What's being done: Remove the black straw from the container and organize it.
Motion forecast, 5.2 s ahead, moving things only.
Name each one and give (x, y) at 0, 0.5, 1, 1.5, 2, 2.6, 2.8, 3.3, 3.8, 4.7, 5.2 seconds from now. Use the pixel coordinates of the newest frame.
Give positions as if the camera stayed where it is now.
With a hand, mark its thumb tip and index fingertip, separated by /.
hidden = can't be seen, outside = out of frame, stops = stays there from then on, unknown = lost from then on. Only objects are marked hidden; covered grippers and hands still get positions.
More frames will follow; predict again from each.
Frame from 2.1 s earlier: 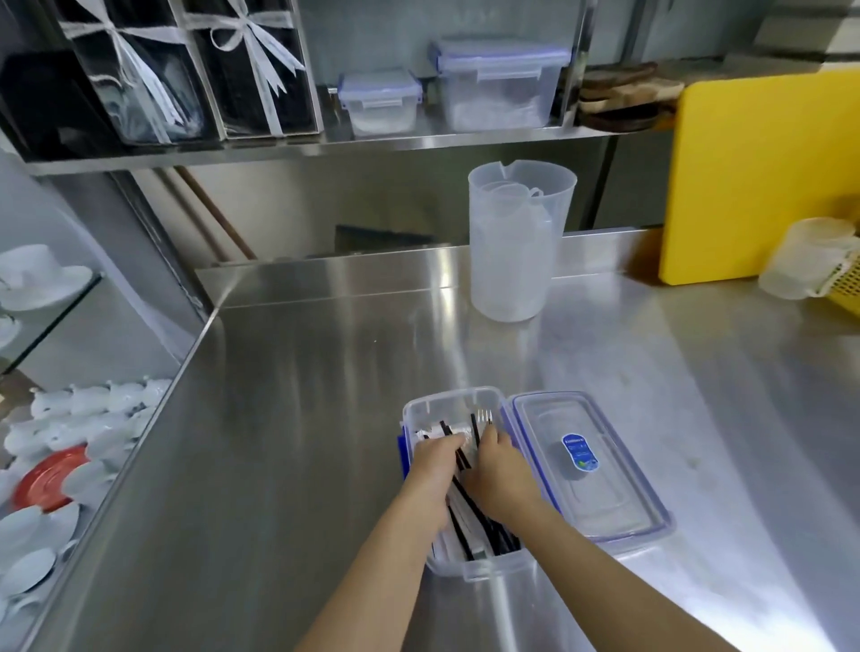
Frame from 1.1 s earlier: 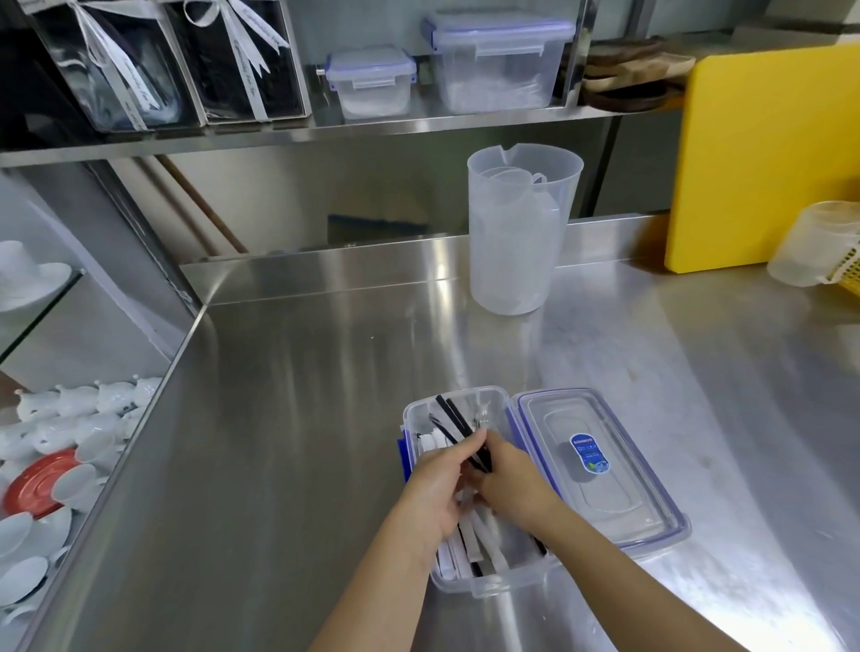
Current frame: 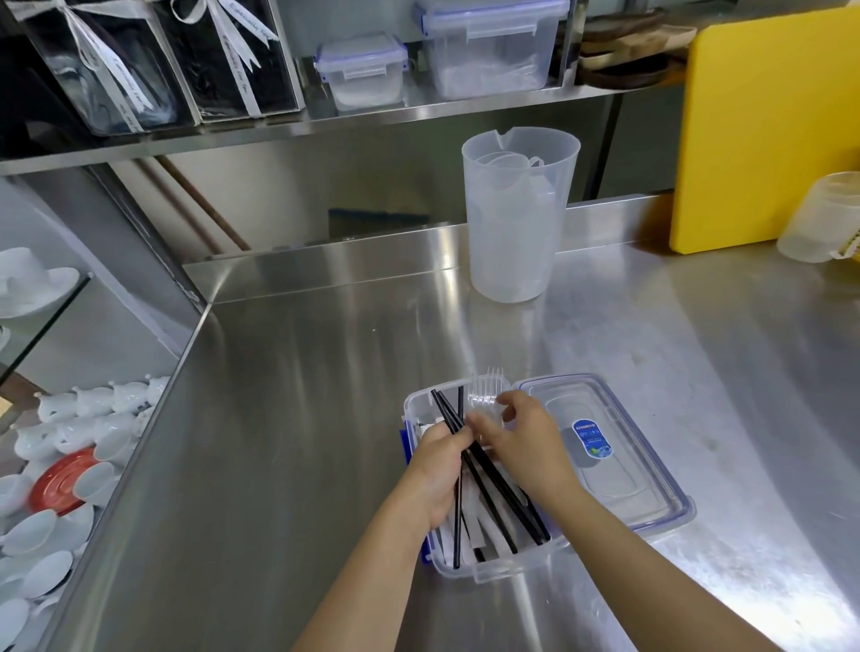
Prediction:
bunch of black straws: (481, 464) (453, 447) (419, 405) (385, 424) (394, 430) (401, 434) (418, 426) (386, 404) (380, 429) (385, 444) (417, 436)
bunch of translucent white plastic forks: (489, 410) (503, 466) (478, 453) (447, 436) stops
left hand: (477, 422)/(492, 425) (436, 405)/(458, 417) (407, 370)/(421, 393) (371, 390)/(385, 401) (393, 390)/(401, 410) (413, 394)/(421, 409) (435, 387)/(444, 404) (393, 375)/(401, 382) (391, 394)/(400, 403) (402, 406)/(403, 416) (440, 406)/(452, 403)
right hand: (472, 408)/(494, 396) (478, 401)/(494, 381) (479, 385)/(449, 413) (477, 468)/(468, 451) (501, 454)/(498, 445) (480, 429)/(492, 436) (461, 413)/(472, 433) (445, 472)/(466, 462) (470, 462)/(468, 419) (461, 463)/(475, 452) (437, 418)/(441, 429)

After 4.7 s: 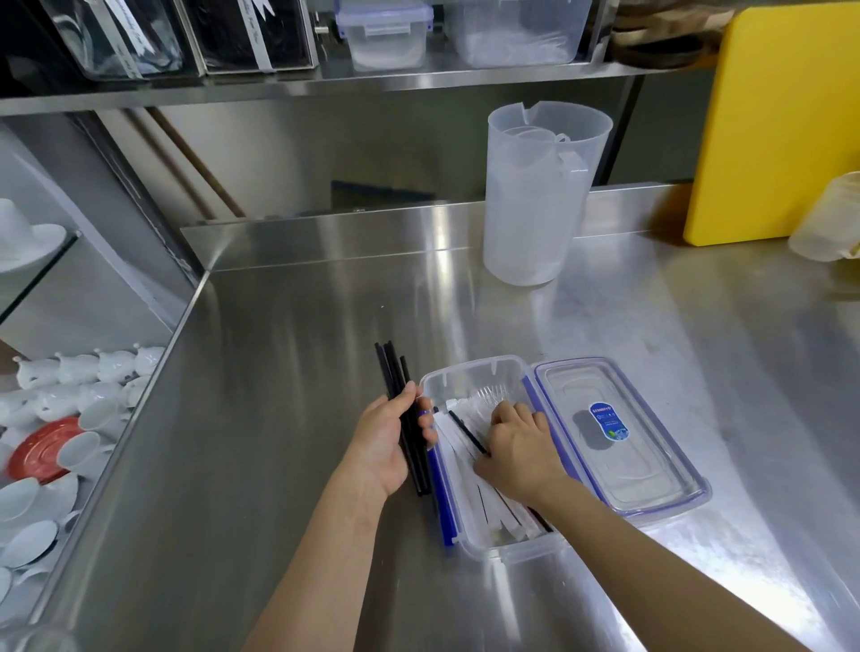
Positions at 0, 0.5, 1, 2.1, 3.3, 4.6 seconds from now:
bunch of black straws: (407, 421) (441, 413) (406, 418) (416, 422) (440, 389) (454, 418)
bunch of white paper-wrapped straws: (480, 484) (480, 484) (480, 484) (480, 484) (480, 484) (518, 462)
left hand: (421, 383)/(423, 393) (463, 385)/(473, 383) (420, 389)/(424, 388) (431, 393)/(433, 391) (428, 345)/(435, 363) (478, 406)/(473, 418)
right hand: (477, 444)/(490, 434) (458, 397)/(461, 408) (450, 475)/(462, 433) (458, 453)/(474, 436) (528, 390)/(493, 402) (491, 439)/(487, 437)

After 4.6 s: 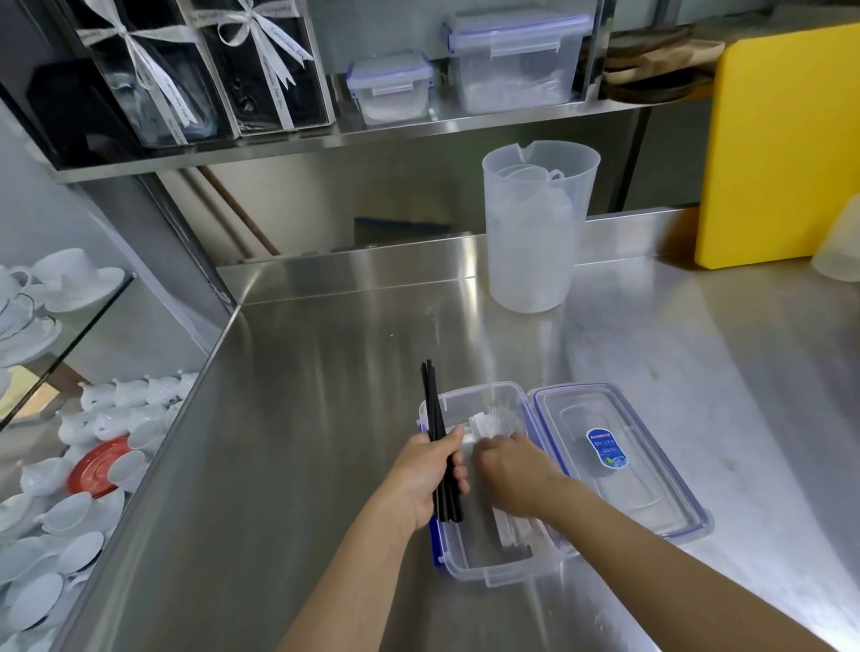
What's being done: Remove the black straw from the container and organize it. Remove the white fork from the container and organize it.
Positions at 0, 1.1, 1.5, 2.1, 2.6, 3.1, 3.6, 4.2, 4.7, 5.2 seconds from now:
bunch of black straws: (438, 442) (457, 510) (461, 509) (458, 510) (458, 512) (463, 522) stops
bunch of translucent white plastic forks: (505, 422) (505, 422) (505, 422) (505, 422) (506, 451) (507, 480) (508, 508) (497, 442) (471, 448) (477, 462)
left hand: (466, 431)/(459, 443) (438, 440)/(461, 431) (451, 462)/(458, 474) (445, 467)/(447, 475) (450, 467)/(458, 472) (454, 465)/(468, 465) (458, 457)/(463, 462) (532, 452)/(546, 410) (505, 442)/(511, 435) (519, 459)/(508, 454)
right hand: (483, 464)/(482, 462) (453, 457)/(456, 471) (482, 474)/(468, 484) (485, 482)/(466, 490) (513, 438)/(508, 405) (506, 429)/(506, 402) (509, 433)/(504, 414) (490, 387)/(496, 369) (479, 402)/(482, 395) (493, 368)/(487, 370)

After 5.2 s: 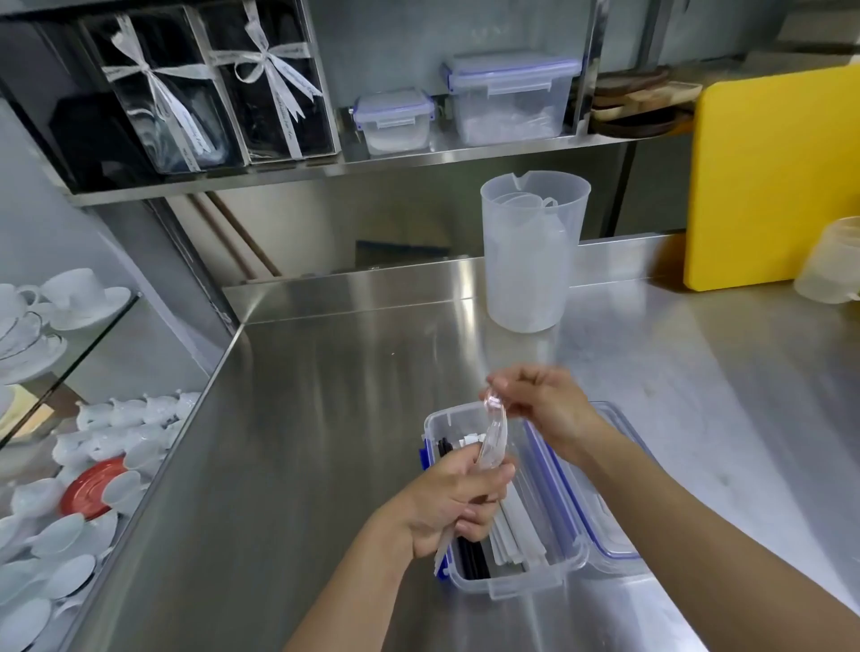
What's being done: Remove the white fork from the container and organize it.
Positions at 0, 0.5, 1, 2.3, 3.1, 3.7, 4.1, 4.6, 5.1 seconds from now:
bunch of translucent white plastic forks: (480, 470) (433, 488) (440, 479) (435, 470) (448, 460) (452, 470) (439, 464) (434, 474) (435, 475)
left hand: (519, 470)/(509, 465) (456, 438)/(451, 461) (447, 427)/(466, 451) (429, 415)/(447, 443) (446, 407)/(477, 432) (449, 409)/(468, 449) (459, 415)/(447, 442) (455, 424)/(441, 452) (456, 429)/(438, 457)
right hand: (493, 383)/(488, 384) (536, 338)/(533, 339) (445, 404)/(440, 399) (508, 461)/(499, 450) (440, 434)/(453, 438) (459, 409)/(440, 392) (470, 396)/(460, 399) (486, 483)/(485, 478) (488, 481)/(493, 460)

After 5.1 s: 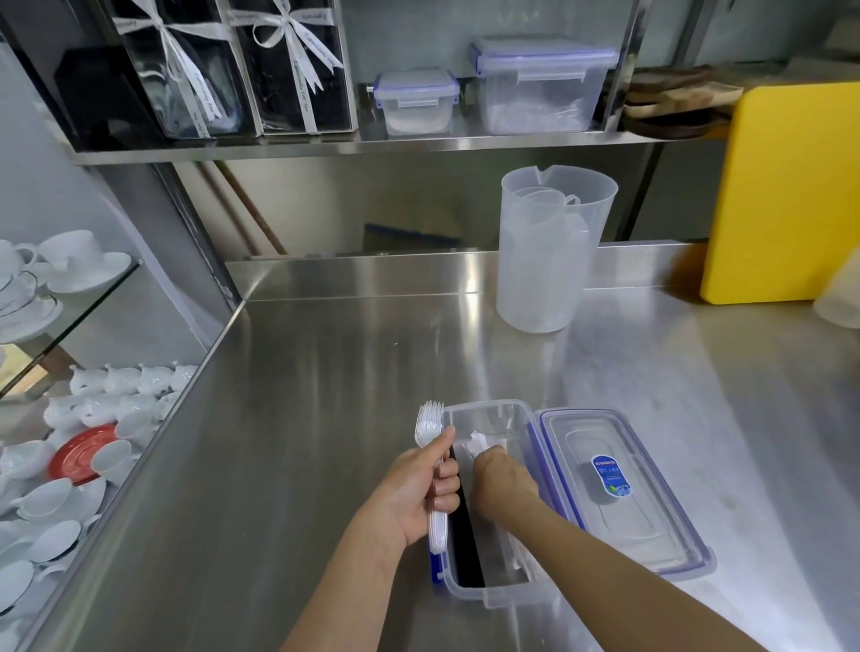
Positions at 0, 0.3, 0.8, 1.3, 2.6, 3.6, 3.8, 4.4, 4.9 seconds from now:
bunch of translucent white plastic forks: (434, 476) (413, 469) (402, 476) (399, 474) (408, 482) (413, 447) (450, 443) (528, 479) (528, 510)
bunch of white paper-wrapped straws: (503, 508) (506, 474) (512, 460) (499, 455) (488, 513) stops
left hand: (459, 430)/(438, 457) (437, 420)/(419, 449) (422, 428)/(410, 457) (416, 429)/(405, 457) (428, 440)/(417, 464) (424, 402)/(415, 431) (472, 407)/(453, 427) (536, 453)/(536, 464) (529, 487)/(524, 483)
right hand: (486, 483)/(492, 462) (480, 451)/(480, 441) (475, 436)/(492, 445) (468, 441)/(482, 440) (481, 508)/(493, 489) (485, 458)/(490, 457) (499, 410)/(497, 418) (503, 422)/(500, 419) (507, 445)/(501, 435)

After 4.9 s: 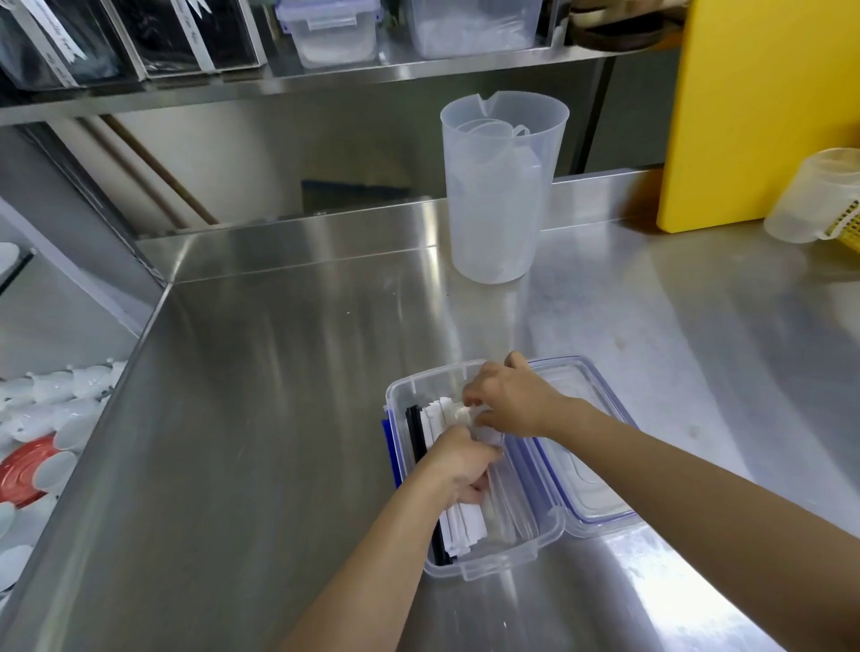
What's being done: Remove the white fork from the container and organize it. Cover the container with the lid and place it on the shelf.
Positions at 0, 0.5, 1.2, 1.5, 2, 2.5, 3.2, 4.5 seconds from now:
clear lid with blue rim and sticker: (582, 438) (582, 438) (582, 438) (582, 438) (590, 436) (601, 421) (482, 444) (470, 458)
left hand: (500, 448)/(495, 444) (484, 450)/(486, 447) (497, 450)/(481, 445) (473, 426)/(469, 447) (542, 334)/(504, 323) (558, 336)/(524, 346) (410, 365)/(409, 352) (424, 457)/(403, 467)
right hand: (474, 408)/(467, 397) (494, 375)/(486, 363) (494, 372)/(485, 360) (510, 363)/(508, 351) (632, 529)/(632, 417) (649, 503)/(667, 420) (539, 553)/(533, 427) (521, 476)/(526, 462)

